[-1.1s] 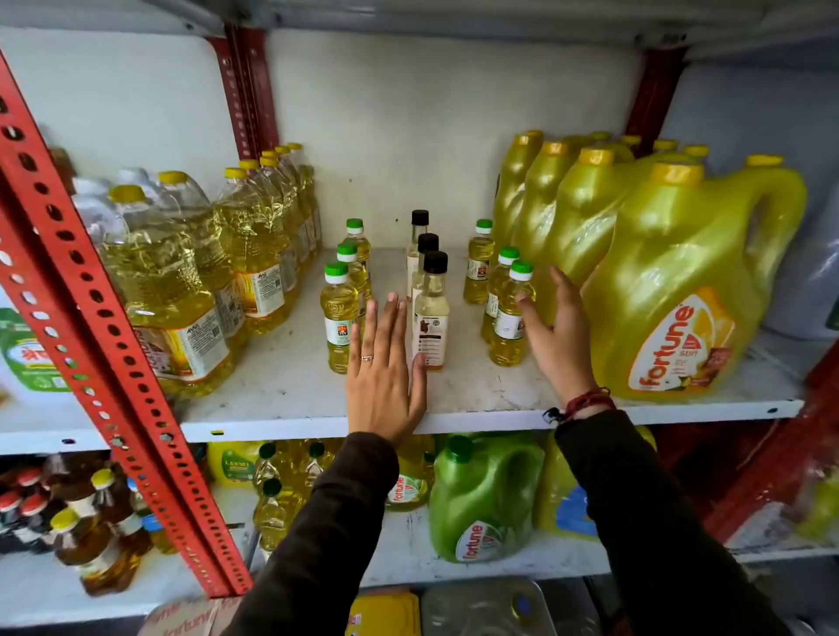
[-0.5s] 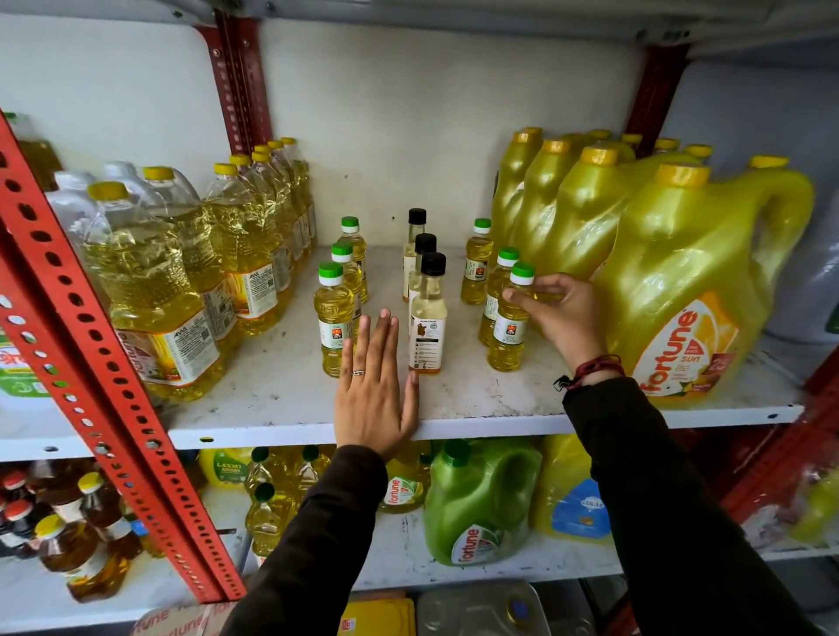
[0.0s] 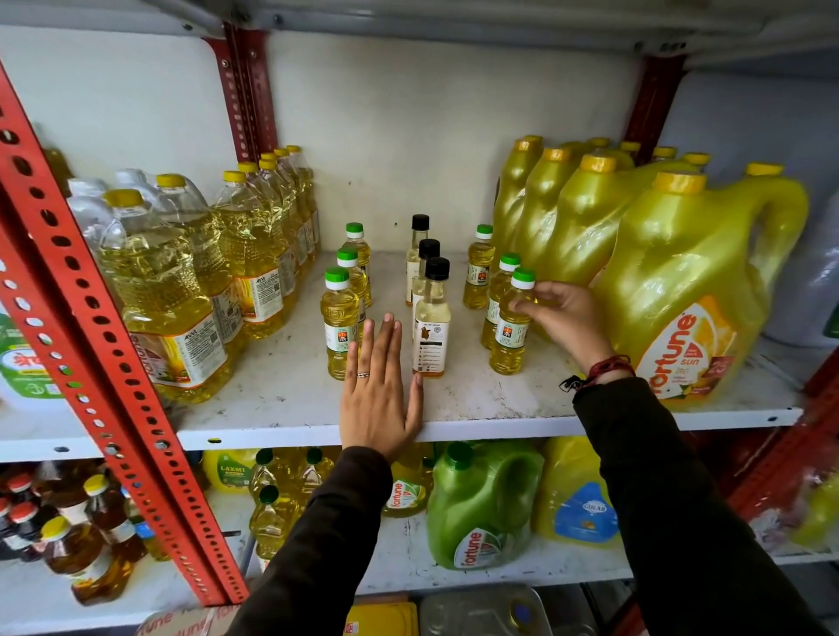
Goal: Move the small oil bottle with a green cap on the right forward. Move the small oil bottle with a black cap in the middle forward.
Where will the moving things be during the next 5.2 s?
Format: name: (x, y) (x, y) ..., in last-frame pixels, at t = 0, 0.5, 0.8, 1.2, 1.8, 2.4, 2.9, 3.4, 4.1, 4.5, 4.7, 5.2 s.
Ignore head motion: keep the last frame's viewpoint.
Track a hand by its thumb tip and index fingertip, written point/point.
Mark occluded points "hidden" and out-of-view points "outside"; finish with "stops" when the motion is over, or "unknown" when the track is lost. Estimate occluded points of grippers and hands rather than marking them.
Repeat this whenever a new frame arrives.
small green-capped oil bottle: (513, 325) (510, 325) (512, 327) (533, 348) (543, 360) (542, 353) stops
small black-capped oil bottle: (431, 323) (431, 323) (431, 323) (431, 323) (431, 323) (431, 323) (431, 322) (427, 323) (436, 340) (442, 359) stops
right hand: (509, 306)/(521, 290) (501, 303)/(525, 291) (503, 308)/(527, 292) (523, 331)/(543, 312) (533, 343)/(554, 321) (539, 282)/(580, 237) (430, 308)/(435, 296) (411, 302)/(439, 292) (425, 312)/(436, 312) (432, 326)/(445, 326) stops

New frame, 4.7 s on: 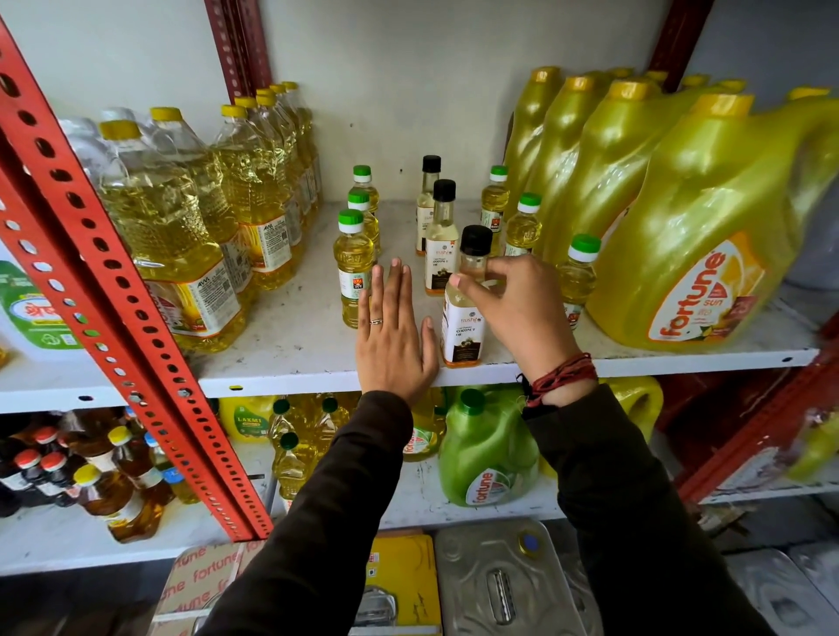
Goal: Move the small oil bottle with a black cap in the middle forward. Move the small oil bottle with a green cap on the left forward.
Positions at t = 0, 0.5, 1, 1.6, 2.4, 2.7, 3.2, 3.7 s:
small green-capped oil bottle: (353, 271) (353, 271) (353, 271) (353, 271) (353, 274) (355, 275) (353, 283) (351, 308)
left hand: (426, 315)/(395, 265) (426, 316)/(397, 266) (414, 321)/(391, 269) (308, 321)/(286, 272) stops
right hand: (454, 270)/(465, 268) (451, 269)/(471, 270) (450, 238)/(500, 207) (342, 250)/(360, 234) (343, 252)/(356, 236) (335, 250)/(366, 237) (333, 260)/(353, 250) (328, 284)/(350, 268)

